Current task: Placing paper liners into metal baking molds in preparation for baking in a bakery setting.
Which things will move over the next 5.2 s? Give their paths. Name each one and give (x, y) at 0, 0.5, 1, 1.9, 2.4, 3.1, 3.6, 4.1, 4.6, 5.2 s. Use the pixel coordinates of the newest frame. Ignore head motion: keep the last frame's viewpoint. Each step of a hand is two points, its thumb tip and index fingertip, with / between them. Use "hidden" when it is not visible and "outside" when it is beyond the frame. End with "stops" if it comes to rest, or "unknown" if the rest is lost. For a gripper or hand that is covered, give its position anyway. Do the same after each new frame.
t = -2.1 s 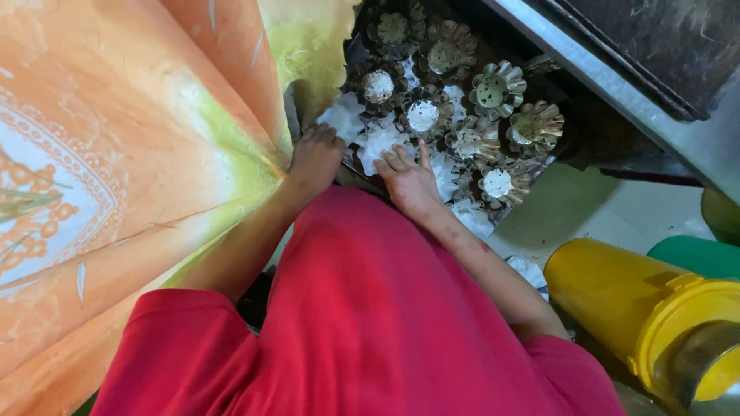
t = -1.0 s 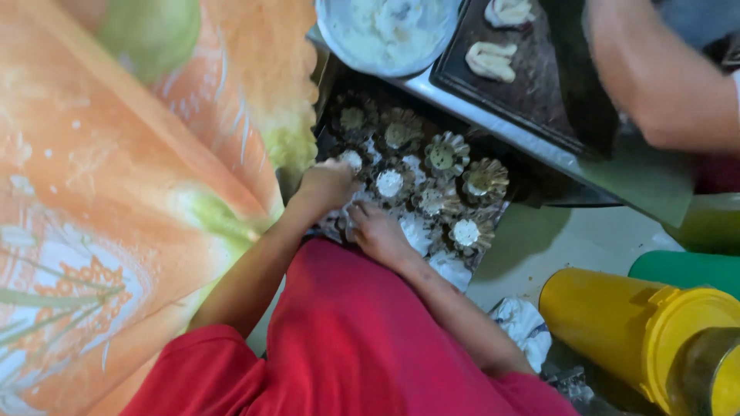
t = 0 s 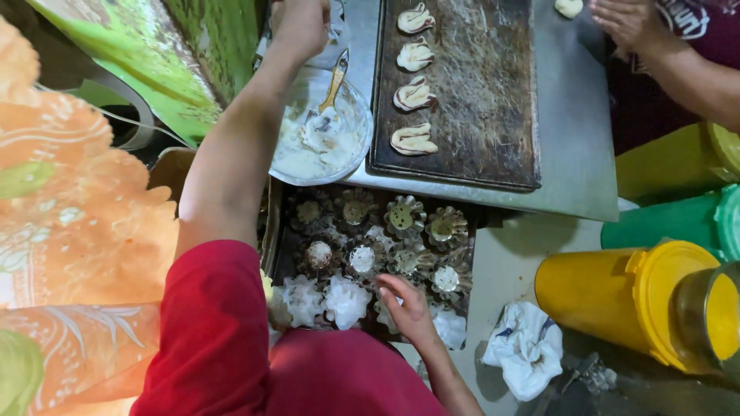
white fluted paper liner: hidden (394, 112) (388, 118) (388, 111) (447, 114) (368, 223) (365, 254) (361, 253) (369, 244) (364, 248)
white fluted paper liner: hidden hidden hidden hidden hidden (339, 214) (317, 251) (321, 250) (315, 254) (315, 254)
left hand: (317, 25)/(326, 28) (387, 83)/(380, 87) (292, 38)/(302, 48) (323, 28)/(312, 36) outside (336, 234)/(334, 237) (326, 274)/(325, 277) (332, 272)/(328, 269) (357, 198)/(353, 201) (329, 27)/(321, 30)
right hand: (383, 290)/(377, 275) (437, 203)/(412, 159) (390, 143)/(389, 125) (395, 125)/(393, 110) (474, 129)/(467, 107) (377, 257)/(371, 248) (372, 293)/(367, 281) (366, 279)/(357, 273) (357, 282)/(342, 263) (361, 263)/(352, 252)

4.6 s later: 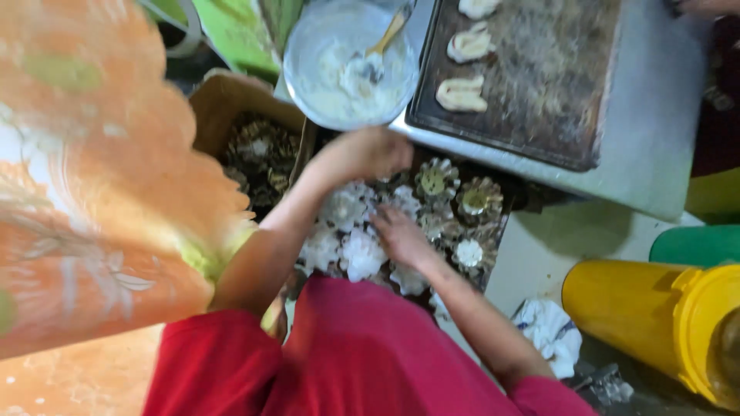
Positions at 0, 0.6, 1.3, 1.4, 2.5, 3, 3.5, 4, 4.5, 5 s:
white fluted paper liner: hidden hidden (411, 88) (409, 82) (426, 51) (590, 55) (508, 145) (494, 240) (485, 251) (486, 240)
white fluted paper liner: hidden hidden hidden hidden hidden (488, 43) (450, 173) (447, 219) (437, 227) (438, 224)
left hand: (396, 147)/(391, 151) outside (437, 20)/(426, 25) outside outside (474, 3)/(462, 7) (453, 152)/(456, 151) (446, 242)/(445, 241) (438, 266)/(432, 242) (442, 244)/(442, 242)
right hand: (382, 237)/(369, 215) (389, 215)/(381, 203) (433, 83)/(423, 67) (433, 77)/(410, 63) (437, 52)/(432, 52) (559, 98)/(546, 103) (482, 185)/(477, 170) (480, 267)/(481, 252) (470, 280)/(471, 258) (467, 253)/(472, 243)

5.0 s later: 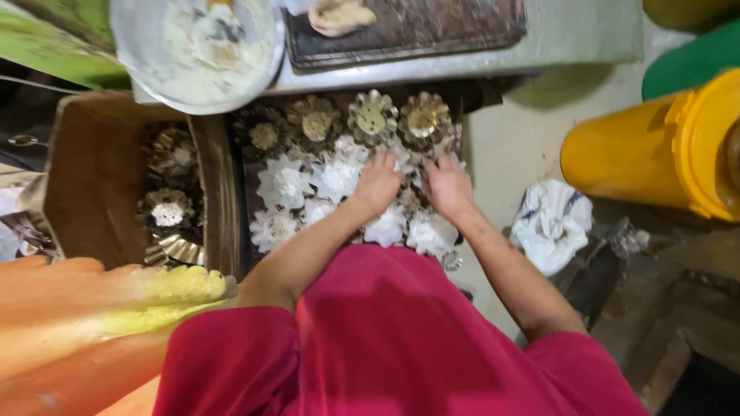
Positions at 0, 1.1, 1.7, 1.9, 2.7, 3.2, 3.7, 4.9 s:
white fluted paper liner: (441, 157) (434, 175) stops
white fluted paper liner: hidden (352, 66) outside outside (188, 20) (381, 111) (435, 105) (432, 106)
white fluted paper liner: hidden hidden (168, 137) (196, 190) (196, 155) (333, 99) (385, 105) (378, 106)
left hand: (397, 179)/(397, 177) (335, 31)/(318, 55) (141, 119)/(157, 151) (178, 176)/(189, 199) (184, 147)/(201, 156) (322, 110)/(330, 109) (380, 132)/(381, 132) (392, 129)/(393, 125)
right hand: (426, 177)/(428, 166) (408, 64)/(352, 55) outside (193, 22)/(193, 25) outside (393, 143)/(377, 129) (432, 148)/(423, 129) (411, 123)/(415, 109)

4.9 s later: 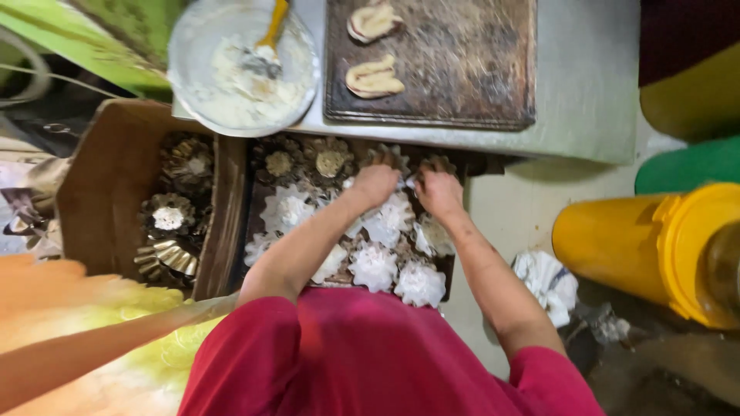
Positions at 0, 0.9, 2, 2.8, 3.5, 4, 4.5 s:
white fluted paper liner: hidden hidden (380, 144) (280, 32) (303, 100) (330, 147) (343, 154)
white fluted paper liner: hidden hidden hidden outside (290, 127) (293, 151) (289, 153)
left hand: (394, 185)/(396, 181) outside outside outside (254, 125)/(265, 130) (299, 180)/(298, 178) (299, 183)/(294, 184)
right hand: (413, 182)/(419, 170) (425, 198)/(422, 192) (394, 149)/(380, 127) (248, 68)/(242, 55) (284, 155)/(268, 140) (331, 179)/(320, 168) (331, 190)/(328, 178)

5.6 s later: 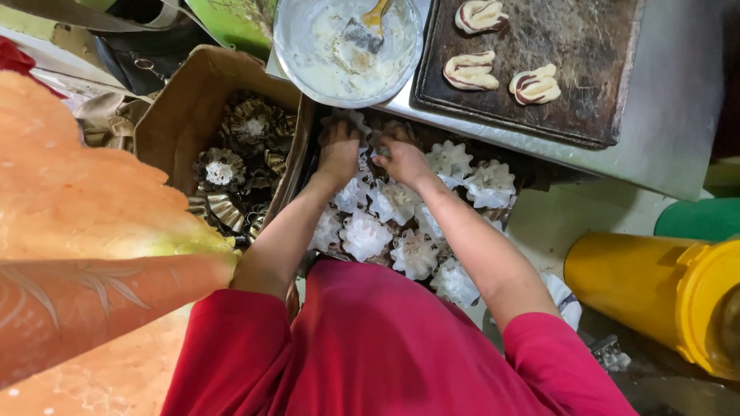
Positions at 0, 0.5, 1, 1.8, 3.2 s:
white fluted paper liner: (449, 162) (449, 162) (449, 162) (456, 156) (477, 185)
white fluted paper liner: (391, 140) (388, 139) (393, 139) (409, 142) (409, 142)
left hand: (353, 160)/(357, 137) (358, 166)/(361, 145) (361, 162)/(366, 142) (457, 177)/(455, 177) (446, 260)/(457, 258)
right hand: (372, 165)/(376, 151) (385, 154)/(379, 140) (393, 161)/(390, 141) (537, 250)/(537, 240) (543, 257)/(549, 240)

